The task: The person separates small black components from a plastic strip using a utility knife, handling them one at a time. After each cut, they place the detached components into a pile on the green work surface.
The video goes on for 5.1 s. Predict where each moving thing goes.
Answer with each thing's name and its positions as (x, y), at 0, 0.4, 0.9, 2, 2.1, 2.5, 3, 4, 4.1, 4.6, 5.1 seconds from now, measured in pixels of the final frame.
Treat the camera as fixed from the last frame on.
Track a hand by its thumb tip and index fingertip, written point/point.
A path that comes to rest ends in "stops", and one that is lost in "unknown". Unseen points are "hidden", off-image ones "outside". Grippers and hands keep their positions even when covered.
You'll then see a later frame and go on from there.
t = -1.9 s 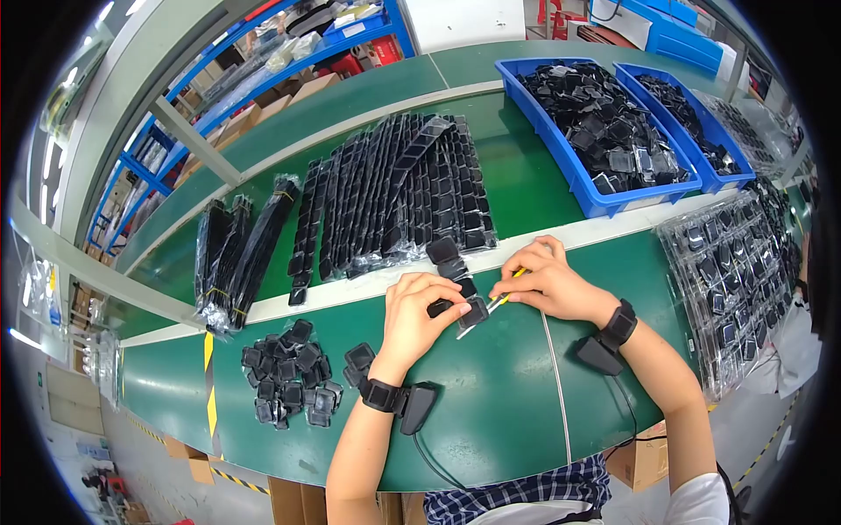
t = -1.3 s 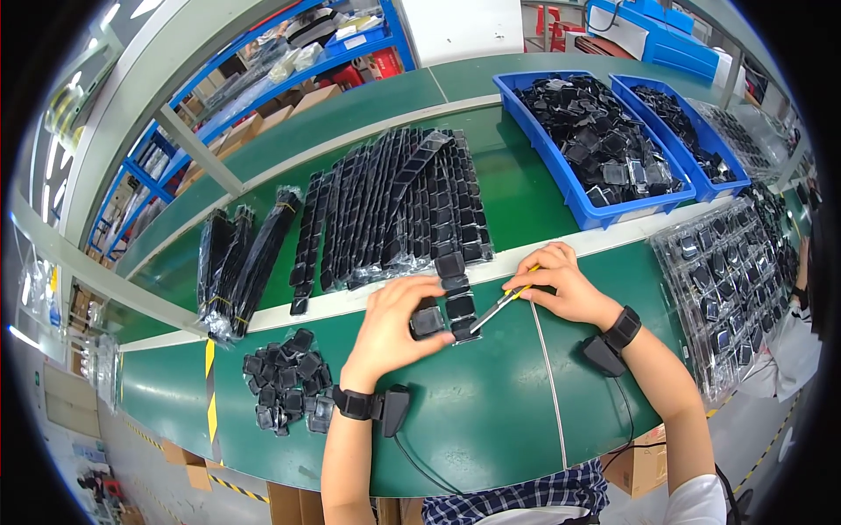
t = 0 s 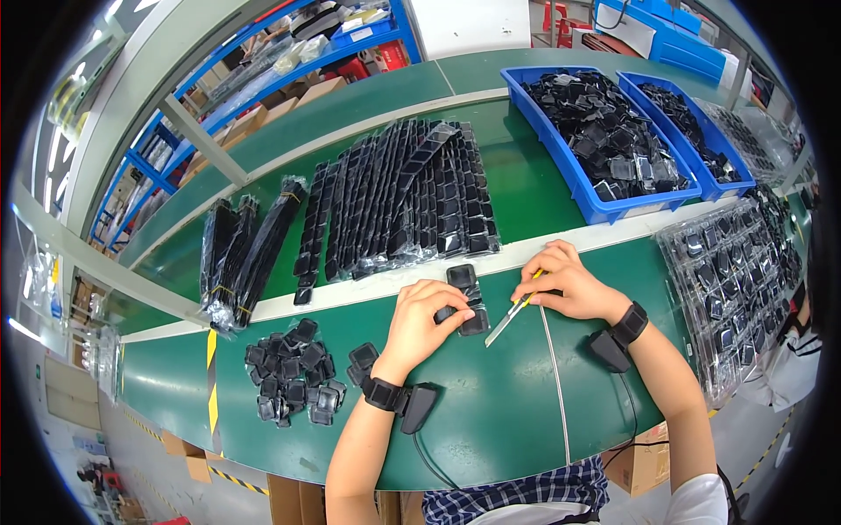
yellow utility knife: (522, 302) (520, 302) (519, 301) (515, 284) (521, 271) (511, 294) (504, 303) (514, 281) (513, 279) (507, 296) (502, 304)
left hand: (468, 315)/(461, 308) (436, 301)/(430, 293) (459, 319)/(459, 290) (467, 312)/(451, 262) (484, 333)/(472, 284) (486, 343)/(470, 298) (467, 316)/(461, 309) (434, 307)/(424, 287) (461, 321)/(452, 286) (464, 321)/(459, 305) (467, 312)/(461, 305)
right hand: (530, 305)/(517, 301) (530, 307)/(516, 300) (530, 306)/(516, 299) (531, 288)/(518, 277) (536, 275)/(523, 262) (526, 298)/(511, 289) (514, 309)/(499, 305) (529, 284)/(514, 274) (530, 281)/(516, 270) (514, 304)/(501, 296) (514, 307)/(499, 300)

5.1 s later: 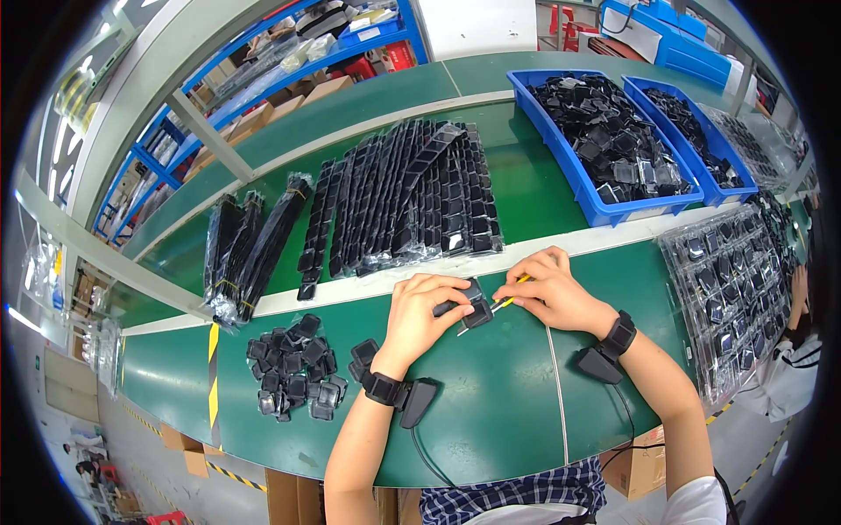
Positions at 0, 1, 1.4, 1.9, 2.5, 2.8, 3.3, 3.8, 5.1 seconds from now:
yellow utility knife: (503, 303) (518, 281) (512, 299) (508, 303) (529, 294) stops
short strip of black components: (473, 301) (473, 308) (477, 303) (478, 309) (476, 312) (458, 313) hidden hidden hidden
left hand: (468, 311)/(463, 303) (472, 333)/(469, 289) (476, 332)/(473, 296) (471, 309)/(471, 299) (468, 309)/(473, 296) (469, 322)/(469, 311) (390, 288)/(382, 275) (461, 258)/(450, 233) (399, 247)/(393, 231)
right hand: (515, 306)/(500, 299) (537, 280)/(521, 271) (526, 303)/(508, 296) (522, 306)/(505, 301) (541, 291)/(527, 290) stops

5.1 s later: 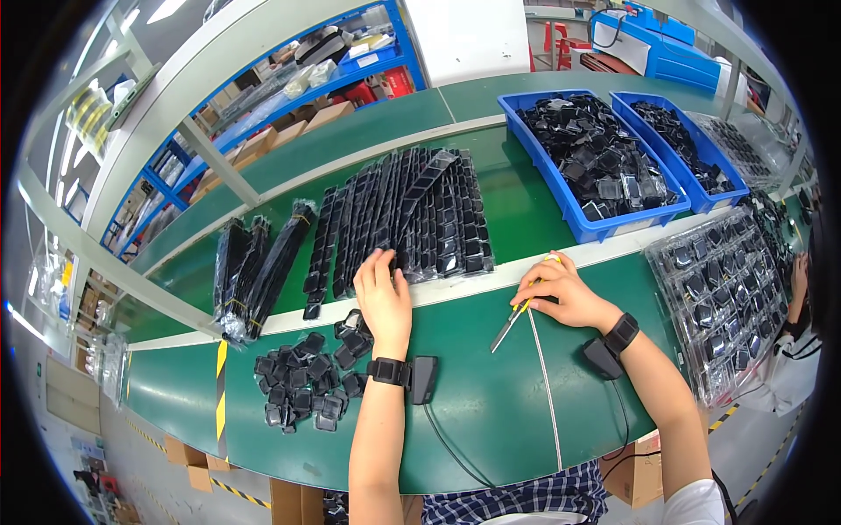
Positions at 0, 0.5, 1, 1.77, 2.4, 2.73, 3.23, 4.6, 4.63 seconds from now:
yellow utility knife: (520, 308) (521, 290) (527, 280) (526, 279) (517, 310) (534, 338) (530, 344) stops
long strip of black components: (474, 218) (474, 218) (474, 218) (474, 218) (483, 275) stops
long strip of black components in clear film: (392, 217) (397, 221) (410, 234) (412, 237) stops
left hand: (398, 269)/(393, 255) (411, 278)/(409, 267) (445, 303)/(436, 290) (437, 305)/(440, 289) (506, 372)/(506, 363) (503, 358)/(493, 350) (502, 355)/(491, 348) (490, 359)/(484, 335) (490, 355)/(483, 338)
right hand: (529, 308)/(515, 307) (532, 293)/(519, 286) (539, 281)/(526, 272) (539, 280)/(526, 270) (530, 316)/(514, 308) (547, 340)/(529, 334) (540, 352)/(524, 344) stops

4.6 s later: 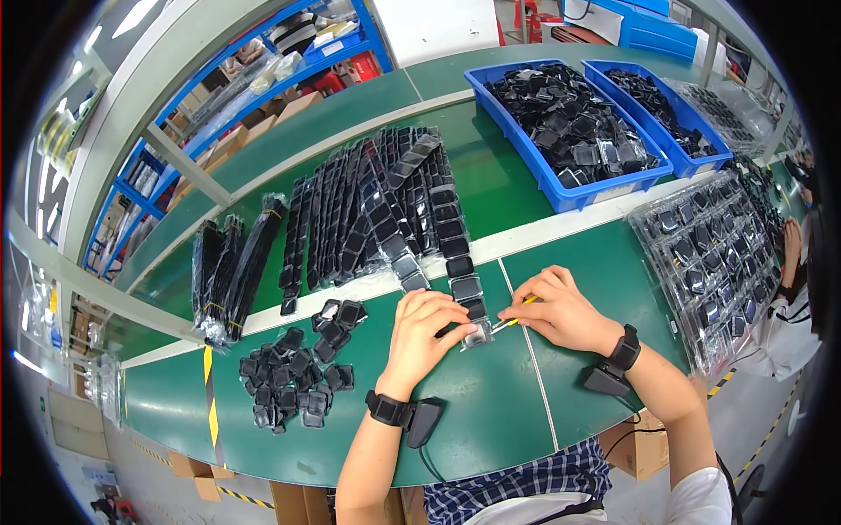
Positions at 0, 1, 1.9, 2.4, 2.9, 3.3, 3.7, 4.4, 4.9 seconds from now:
yellow utility knife: (511, 320) (514, 309) (528, 314) (516, 300) (510, 318) (530, 308) (516, 304) (519, 320) (515, 324)
long strip of black components: (457, 256) (462, 264) (458, 262) (461, 261) (464, 274) (463, 273) (465, 277) (464, 284) (474, 288)
left hand: (474, 336)/(464, 318) (462, 353)/(460, 306) (471, 322)/(464, 315) (468, 345)/(467, 296) (475, 325)/(469, 318) (452, 319)/(446, 317) (473, 350)/(470, 302) (476, 327)/(468, 318) (478, 328)/(470, 321)
right hand: (522, 324)/(505, 316) (532, 311)/(515, 302) (541, 311)/(525, 310) (536, 304)/(520, 292) (520, 322)/(504, 317) (547, 307)/(531, 304) (533, 307)/(517, 298) (532, 320)/(514, 318) (529, 323)/(513, 321)

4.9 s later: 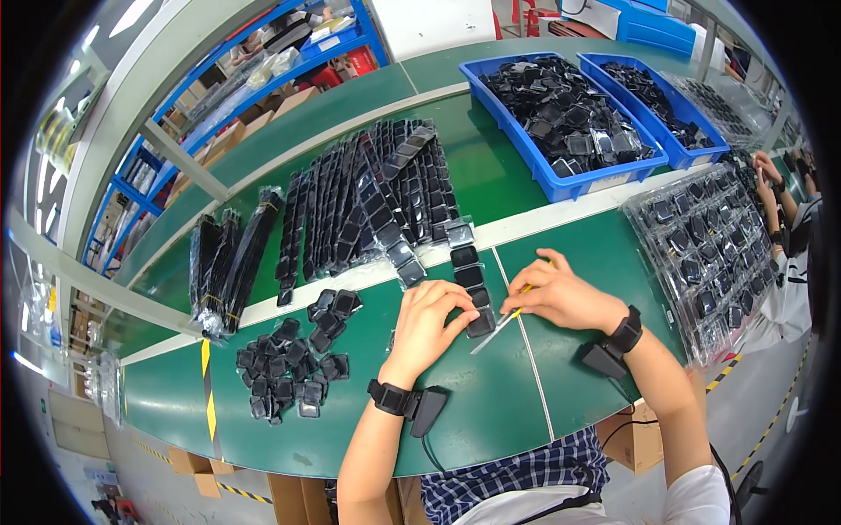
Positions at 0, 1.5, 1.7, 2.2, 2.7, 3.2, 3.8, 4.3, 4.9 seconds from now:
yellow utility knife: (511, 314) (537, 297) (528, 296) (514, 309) (524, 308) (515, 310) (536, 296) (504, 308) (511, 302)
long strip of black components: (469, 277) (464, 286) (460, 289) (477, 290) (477, 298) (477, 297) (461, 302) (481, 299) (483, 301)
left hand: (473, 317)/(466, 310) (456, 313)/(451, 307) (424, 318)/(418, 306) (482, 326)/(474, 308) (477, 318)/(469, 310) (477, 319)/(468, 311) (432, 318)/(425, 309) (482, 330)/(475, 305) (474, 309)/(466, 304)
right hand: (525, 312)/(509, 310) (550, 295)/(536, 294) (544, 296)/(530, 291) (525, 310)/(510, 304) (536, 309)/(518, 306) (525, 315)/(508, 310) (548, 296)/(533, 293) (522, 309)/(507, 300) (523, 303)/(505, 299)

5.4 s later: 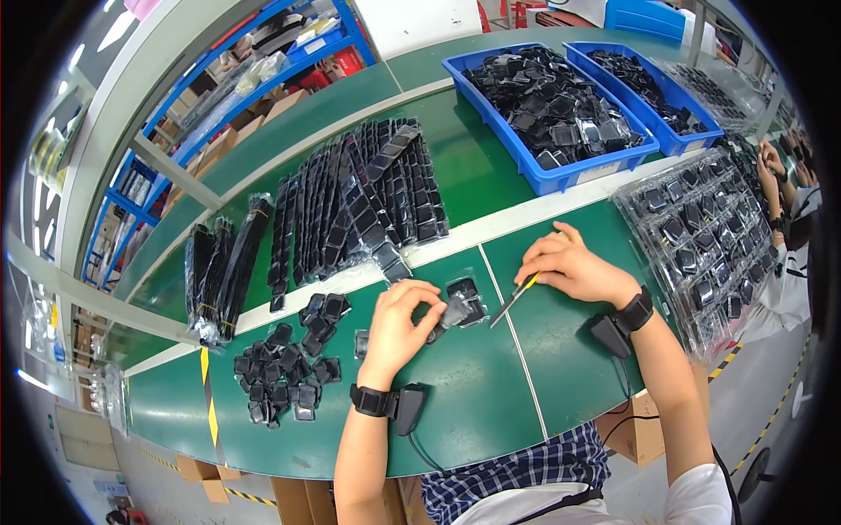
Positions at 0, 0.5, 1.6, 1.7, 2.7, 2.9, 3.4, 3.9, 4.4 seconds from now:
yellow utility knife: (523, 286) (500, 291) (491, 299) (501, 297) (536, 269) stops
pile of black square components: (281, 374) (281, 374) (281, 374) (281, 374) (274, 373) (275, 373) (260, 380) (258, 382) (251, 382)
left hand: (442, 311)/(435, 306) (467, 333)/(456, 290) (467, 312)/(460, 300) (466, 313)/(459, 302) (360, 303)/(340, 290) (352, 301)/(311, 275) (308, 326)/(290, 322) (335, 364)/(312, 337) (290, 389)/(286, 373)
right hand: (537, 285)/(519, 285) (520, 291)/(502, 284) (504, 296)/(487, 296) (512, 295)/(495, 296) (547, 272)/(531, 268) stops

